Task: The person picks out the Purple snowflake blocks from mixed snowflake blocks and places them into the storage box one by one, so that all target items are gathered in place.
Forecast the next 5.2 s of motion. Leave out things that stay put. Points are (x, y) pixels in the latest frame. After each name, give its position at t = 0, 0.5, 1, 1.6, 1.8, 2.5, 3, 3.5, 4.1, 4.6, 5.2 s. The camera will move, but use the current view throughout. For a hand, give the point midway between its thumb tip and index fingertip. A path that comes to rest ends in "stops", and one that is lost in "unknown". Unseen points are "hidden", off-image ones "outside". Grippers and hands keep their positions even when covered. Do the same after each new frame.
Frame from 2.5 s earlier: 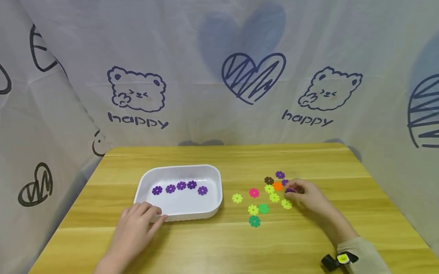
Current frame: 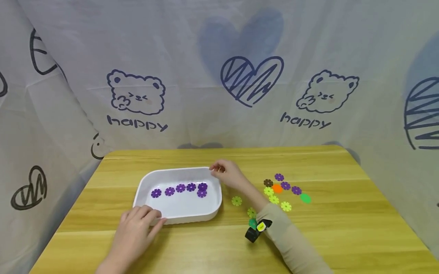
purple snowflake block: (296, 190) (296, 190) (296, 190) (296, 189) (297, 189) (298, 189) (295, 187) (280, 182) (236, 178) (201, 181) (173, 192)
right hand: (210, 170) (238, 173) (274, 174) (287, 184) (289, 184) (291, 182) (289, 179) (275, 177) (234, 173) (200, 176) (173, 184)

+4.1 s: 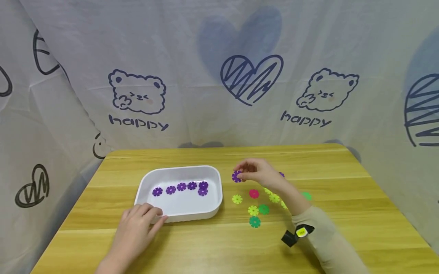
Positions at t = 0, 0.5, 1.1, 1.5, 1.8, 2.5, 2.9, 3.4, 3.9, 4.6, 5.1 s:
purple snowflake block: (237, 177) (202, 179) (174, 191) (163, 193) (164, 199) stops
right hand: (234, 171) (201, 174) (174, 183) (166, 186) (171, 183) (203, 172) (238, 166) (273, 164) (286, 169) (279, 180) (282, 179)

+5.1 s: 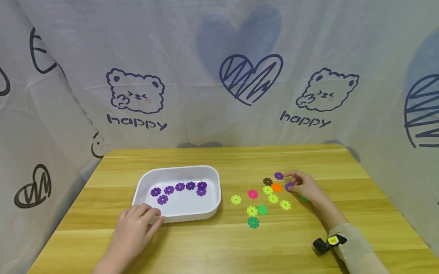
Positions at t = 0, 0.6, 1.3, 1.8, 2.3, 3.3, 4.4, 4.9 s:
purple snowflake block: (289, 186) (284, 181) (255, 183) (221, 184) (186, 193) (179, 198) stops
right hand: (281, 179) (278, 177) (251, 178) (219, 178) (189, 186) (195, 177) (273, 157) (274, 167)

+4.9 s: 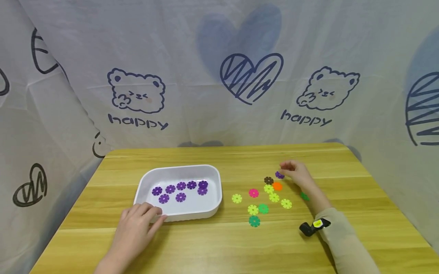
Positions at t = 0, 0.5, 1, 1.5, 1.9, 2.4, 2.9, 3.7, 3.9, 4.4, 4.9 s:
purple snowflake block: (280, 174) (280, 174) (282, 175) (281, 170) (274, 165) (256, 163) (225, 169) (192, 190) (191, 196) stops
right hand: (275, 166) (274, 171) (275, 170) (276, 167) (270, 161) (254, 160) (224, 165) (190, 183) (189, 189) (191, 185) (217, 172)

